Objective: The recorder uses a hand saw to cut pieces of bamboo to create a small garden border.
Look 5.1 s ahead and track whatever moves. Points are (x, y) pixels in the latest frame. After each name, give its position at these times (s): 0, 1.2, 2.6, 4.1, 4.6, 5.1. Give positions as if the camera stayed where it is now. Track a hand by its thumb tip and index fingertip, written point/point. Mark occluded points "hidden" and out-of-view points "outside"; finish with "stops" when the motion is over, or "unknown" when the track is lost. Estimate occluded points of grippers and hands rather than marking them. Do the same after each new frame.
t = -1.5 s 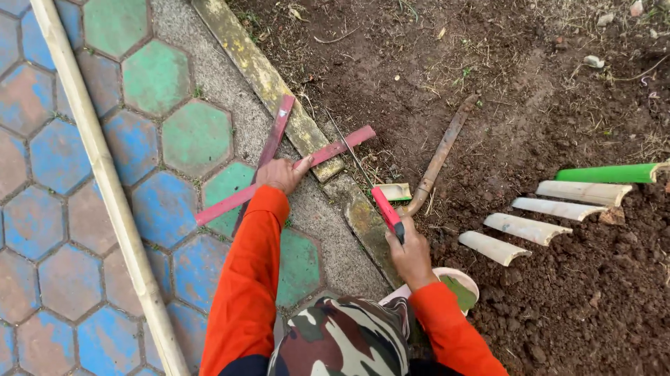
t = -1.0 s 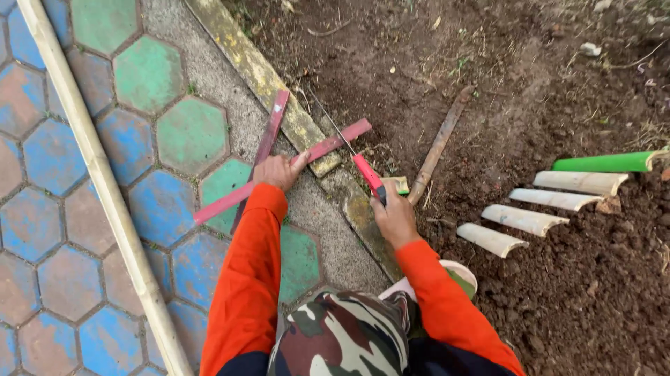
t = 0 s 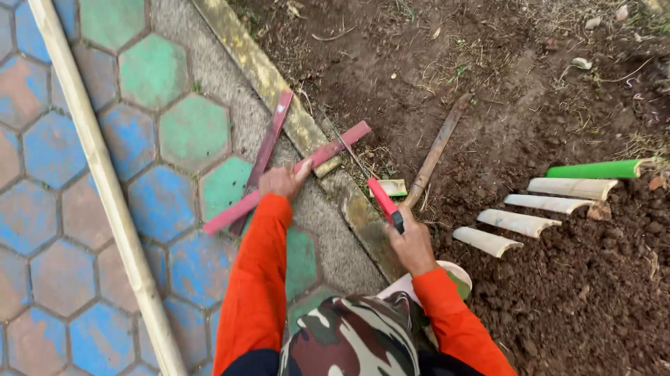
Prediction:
hand saw with red handle: (372, 183) (354, 167) (375, 201) (371, 193) (371, 194) (354, 162)
left hand: (309, 166)/(289, 173) (320, 157)/(299, 174) (322, 157)/(301, 174) (325, 156)/(303, 176) (325, 152)/(301, 170) (323, 151)/(300, 170)
right hand: (385, 227)/(395, 210) (371, 213)/(377, 202) (387, 237)/(391, 223) (383, 228)/(388, 217) (385, 224)/(389, 214) (374, 202)/(377, 197)

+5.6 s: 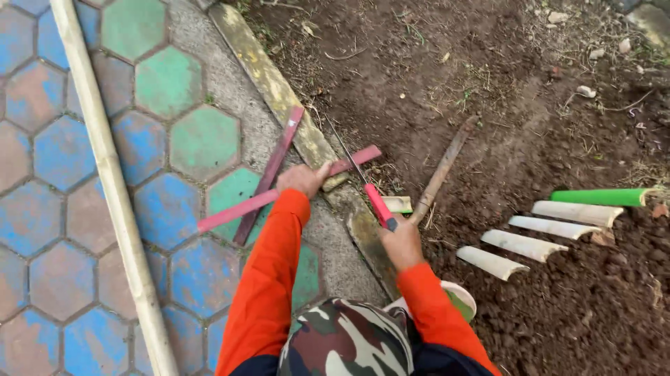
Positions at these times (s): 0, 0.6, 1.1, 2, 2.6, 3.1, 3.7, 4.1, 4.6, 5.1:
hand saw with red handle: (370, 187) (372, 192) (382, 196) (370, 192) (373, 195) (359, 168) (374, 202) (376, 187) (442, 226) (450, 309)
pink-red bamboo strip: (291, 188) (290, 185) (294, 194) (291, 191) (297, 188) (292, 188) (290, 187) (292, 188) (296, 200) (327, 237)
left hand: (329, 162)/(304, 178) (331, 161)/(306, 177) (330, 162)/(308, 181) (330, 164)/(306, 182) (332, 163)/(309, 183) (332, 165)/(307, 178) (330, 166)/(306, 181) (329, 164)/(308, 180) (308, 200)/(308, 191) (327, 260)/(335, 251)
right hand: (380, 230)/(386, 222) (382, 234)/(387, 225) (397, 241)/(401, 231) (388, 237)/(391, 228) (386, 239)/(392, 227) (381, 212)/(381, 209) (384, 240)/(392, 229) (389, 238)/(396, 235) (446, 286)/(454, 276) (444, 371)/(453, 363)

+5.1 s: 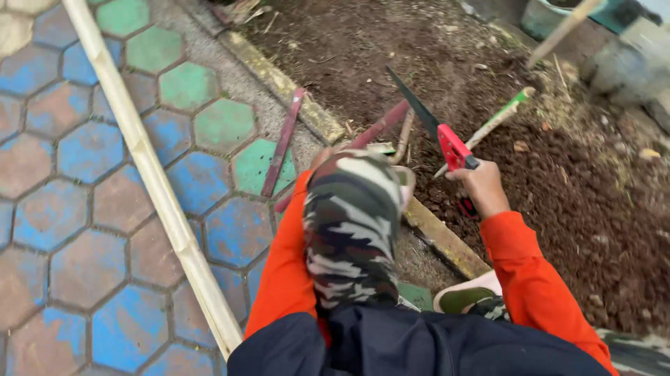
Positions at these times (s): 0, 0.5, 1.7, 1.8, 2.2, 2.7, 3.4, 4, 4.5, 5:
hand saw with red handle: (443, 133) (430, 146) (399, 163) (403, 159) (404, 166) (406, 176) (410, 185) (394, 166) (409, 186) (407, 192)
pink-red bamboo strip: (345, 153) (341, 165) (333, 161) (334, 158) (346, 168) (349, 168) (348, 168) (350, 165) (348, 166) (349, 173)
left hand: (348, 168)/(353, 161) (356, 177)/(361, 170) (327, 188)/(330, 178) (326, 186)/(329, 176) (319, 188)/(322, 177) (290, 156)/(299, 145) (367, 147)/(350, 138) (367, 145)/(353, 134) (366, 147)/(353, 136) (368, 152)/(355, 142)
right hand: (451, 177)/(454, 174) (434, 184)/(441, 188) (407, 193)/(412, 193) (408, 192)/(412, 189) (409, 197)/(414, 195) (412, 208)/(419, 197) (422, 215)/(422, 200) (410, 196)/(411, 192) (419, 209)/(419, 203) (417, 213)/(418, 209)

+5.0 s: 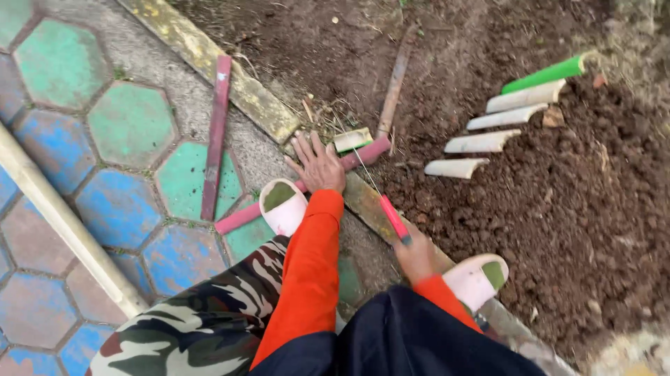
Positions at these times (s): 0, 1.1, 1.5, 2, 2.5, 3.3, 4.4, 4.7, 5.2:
hand saw with red handle: (383, 198) (396, 214) (381, 185) (391, 206) (395, 199) (372, 171) (386, 190) (369, 167) (388, 194)
right hand: (394, 231)/(397, 221) (406, 245)/(408, 226) (394, 220)/(397, 211) (406, 237)/(407, 223) (407, 234)/(410, 221) (385, 206)/(389, 198) (398, 222)/(398, 211) (388, 203)/(391, 197) (399, 223)/(402, 215)

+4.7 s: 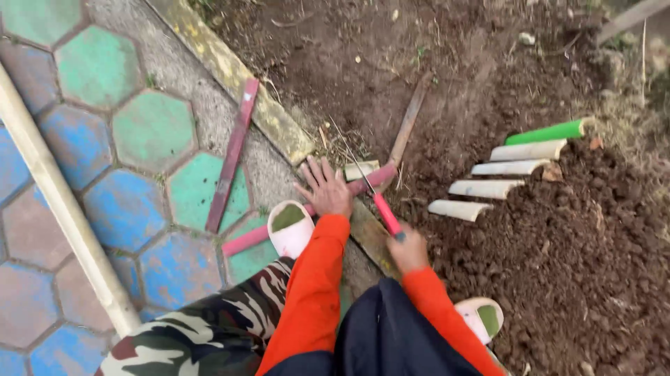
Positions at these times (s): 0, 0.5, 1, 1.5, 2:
hand saw with red handle: (377, 197) (394, 227) (397, 228) (398, 238) (396, 224)
right hand: (392, 236)/(396, 230) (402, 257)/(404, 249) (401, 261)/(404, 250) (411, 277)/(412, 262) (414, 264)/(414, 248)

